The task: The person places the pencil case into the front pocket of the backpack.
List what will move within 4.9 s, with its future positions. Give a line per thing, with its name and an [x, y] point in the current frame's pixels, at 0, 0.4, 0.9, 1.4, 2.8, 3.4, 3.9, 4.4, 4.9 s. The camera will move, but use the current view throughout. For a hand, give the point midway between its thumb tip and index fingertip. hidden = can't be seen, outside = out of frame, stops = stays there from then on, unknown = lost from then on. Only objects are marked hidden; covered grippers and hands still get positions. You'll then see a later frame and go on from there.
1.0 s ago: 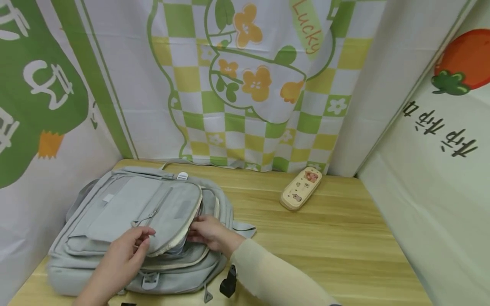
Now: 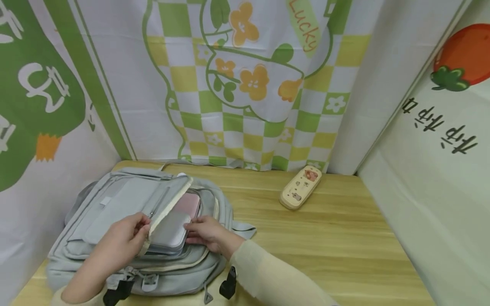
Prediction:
left hand: [157, 226] [134, 217] [135, 217] [133, 219] [135, 220] [135, 219] stops
right hand: [188, 225] [189, 225] [188, 226] [216, 220] [300, 195] [295, 195] [300, 197] [308, 203] [308, 207]

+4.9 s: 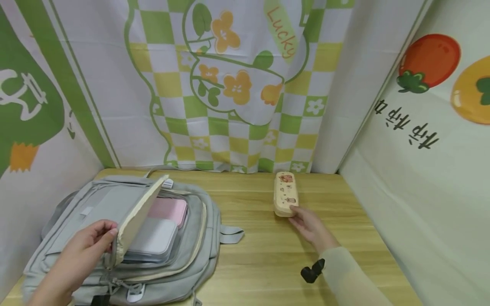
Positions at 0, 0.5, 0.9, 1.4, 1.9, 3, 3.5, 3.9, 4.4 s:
cream pencil case with cartoon stickers: [286, 194] [265, 200] [233, 203] [205, 203] [190, 203] [180, 205] [180, 208] [181, 206] [177, 204]
left hand: [125, 225] [125, 225] [120, 223] [119, 224] [121, 224] [146, 234] [155, 231] [155, 227] [159, 228]
right hand: [293, 205] [291, 206] [267, 205] [241, 203] [226, 197] [206, 196] [203, 200] [204, 200] [188, 199]

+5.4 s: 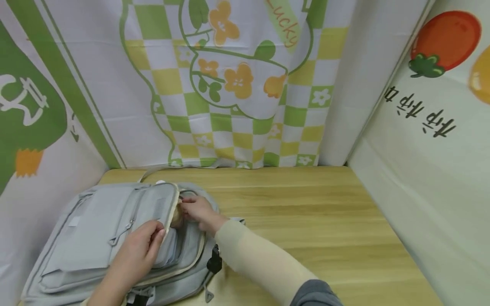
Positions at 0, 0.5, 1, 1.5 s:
right hand: [186, 201] [220, 199] [236, 200] unknown

